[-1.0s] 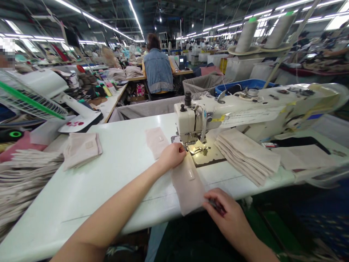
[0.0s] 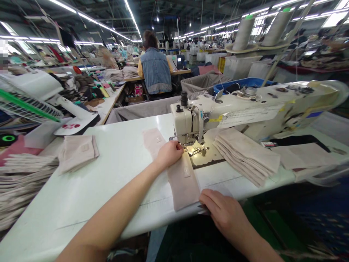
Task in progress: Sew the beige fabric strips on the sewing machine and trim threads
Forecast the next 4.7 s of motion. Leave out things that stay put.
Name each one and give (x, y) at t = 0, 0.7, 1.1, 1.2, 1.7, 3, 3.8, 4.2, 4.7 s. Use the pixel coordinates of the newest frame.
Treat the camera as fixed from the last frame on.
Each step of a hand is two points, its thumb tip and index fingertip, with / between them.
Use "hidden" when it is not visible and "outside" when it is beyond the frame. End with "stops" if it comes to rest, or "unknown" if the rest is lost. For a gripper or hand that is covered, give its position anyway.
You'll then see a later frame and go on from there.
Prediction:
beige fabric strip: (154, 143) (137, 144) (130, 154) stops
beige fabric strip: (183, 180) (182, 177) (181, 171) (181, 170) (179, 163) (172, 142) (168, 138) (168, 138) (149, 149)
beige fabric strip: hidden hidden hidden hidden hidden (243, 142) (242, 167) (227, 167) (190, 178)
purple thread snips: (204, 209) (204, 210) (204, 206) (203, 204) (200, 191) (270, 155) (303, 184) (262, 196) (209, 218)
left hand: (181, 150)/(180, 154) (154, 150)/(153, 152) (191, 208)/(200, 198) (190, 205)/(198, 196) (190, 193)/(196, 185) (185, 164)/(188, 160) (183, 157)/(187, 154) (182, 157)/(185, 150) (175, 153)/(173, 175)
right hand: (211, 202)/(200, 202) (211, 202)/(199, 200) (211, 201)/(195, 193) (212, 200)/(195, 192) (209, 189)/(193, 183) (267, 152)/(262, 148) (281, 172)/(278, 170) (247, 183)/(242, 181) (207, 207)/(200, 197)

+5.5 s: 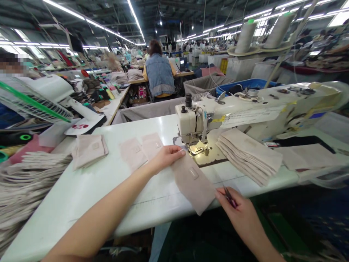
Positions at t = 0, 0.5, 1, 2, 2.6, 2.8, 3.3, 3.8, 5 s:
beige fabric strip: (193, 182) (189, 182) (187, 180) (188, 179) (184, 164) (183, 160) (179, 152) (177, 145) (174, 136)
beige fabric strip: hidden hidden hidden hidden hidden hidden (243, 144) (242, 145) (248, 169)
purple thread snips: (229, 197) (218, 209) (209, 204) (208, 208) (204, 195) (203, 190) (259, 155) (263, 156) (306, 185)
left hand: (188, 153)/(184, 157) (184, 153)/(183, 155) (184, 150)/(183, 153) (189, 168)/(189, 168) (193, 195)/(198, 189) (193, 191)/(198, 185) (190, 178)/(196, 176) (186, 168)/(193, 166) (184, 155)/(189, 154)
right hand: (217, 192)/(214, 194) (211, 206)/(206, 203) (214, 205)/(203, 202) (219, 208)/(200, 198) (214, 197)/(197, 188) (212, 191)/(196, 185) (253, 154)/(250, 149) (257, 156)/(259, 159) (279, 175)/(278, 175)

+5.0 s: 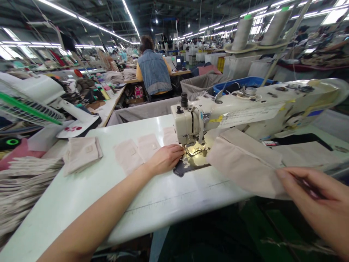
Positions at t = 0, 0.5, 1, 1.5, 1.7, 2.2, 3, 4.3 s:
beige fabric strip: (171, 138) (162, 138) (157, 142) stops
beige fabric strip: (248, 170) (219, 175) (187, 198) (191, 187) (190, 186) (186, 183) (184, 181) (182, 172)
purple thread snips: (308, 187) (251, 198) (214, 221) (231, 200) (223, 205) (209, 208) (206, 207) (203, 210)
left hand: (181, 157)/(187, 155) (176, 157)/(177, 156) (187, 168)/(185, 169) (184, 159)/(180, 159) (183, 154)/(183, 157) (182, 152)/(182, 155) (181, 151)/(180, 152) (185, 200)/(192, 195)
right hand: (280, 177)/(279, 176) (238, 189)/(237, 187) (204, 211)/(203, 205) (216, 194)/(212, 195) (211, 197)/(209, 197) (215, 207)/(200, 205) (212, 208)/(199, 206) (217, 209)/(195, 197)

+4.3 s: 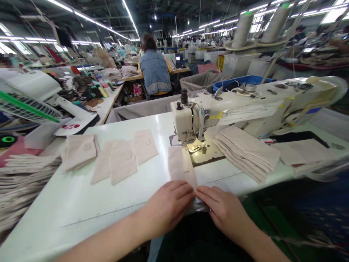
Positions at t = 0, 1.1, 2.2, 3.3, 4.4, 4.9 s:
beige fabric strip: (181, 169) (178, 154) (173, 139) (169, 134) (159, 138) (159, 138)
beige fabric strip: hidden hidden (241, 140) (249, 146) (212, 192) (189, 186)
purple thread snips: (202, 206) (216, 171) (256, 151) (301, 169) (255, 175) (222, 201)
left hand: (184, 196)/(192, 191) (190, 183)/(194, 176) (185, 162)/(188, 159) (182, 155)/(186, 150) (198, 188)/(191, 190) (184, 153)/(183, 157)
right hand: (216, 204)/(194, 193) (220, 170)/(206, 163) (246, 149)/(249, 150) (281, 158)/(279, 156) (231, 171)/(230, 176) (209, 200)/(210, 206)

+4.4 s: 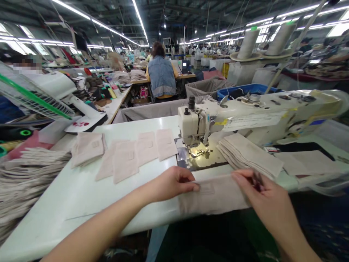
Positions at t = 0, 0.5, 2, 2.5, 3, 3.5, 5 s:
beige fabric strip: (214, 195) (191, 189) (186, 181) (186, 180) (184, 170) (182, 161) (177, 140)
purple thread snips: (257, 181) (223, 206) (208, 206) (206, 209) (204, 205) (201, 191) (196, 170)
left hand: (201, 190)/(193, 192) (187, 156)/(186, 160) (184, 151)/(184, 154) (185, 156)/(184, 158) (195, 203)/(198, 200) (193, 191)/(196, 187) (186, 158)/(189, 156)
right hand: (234, 176)/(233, 181) (211, 204)/(212, 210) (215, 207)/(201, 203) (217, 210)/(198, 199) (215, 207)/(196, 194) (209, 192)/(193, 182) (202, 170)/(191, 165)

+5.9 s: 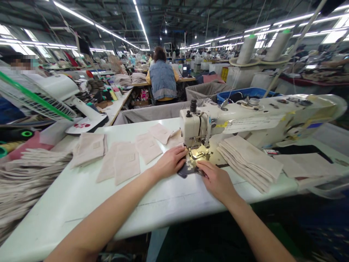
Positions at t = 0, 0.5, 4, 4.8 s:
beige fabric strip: (176, 141) (175, 161) (129, 163) (124, 153)
purple thread snips: (202, 172) (211, 171) (208, 175) (209, 176)
left hand: (185, 160)/(191, 154) (167, 158)/(162, 160) (125, 159)/(117, 158) (114, 147)/(111, 150)
right hand: (205, 173)/(195, 165) (206, 168)/(201, 165) (203, 175)/(200, 170) (203, 175)/(200, 171)

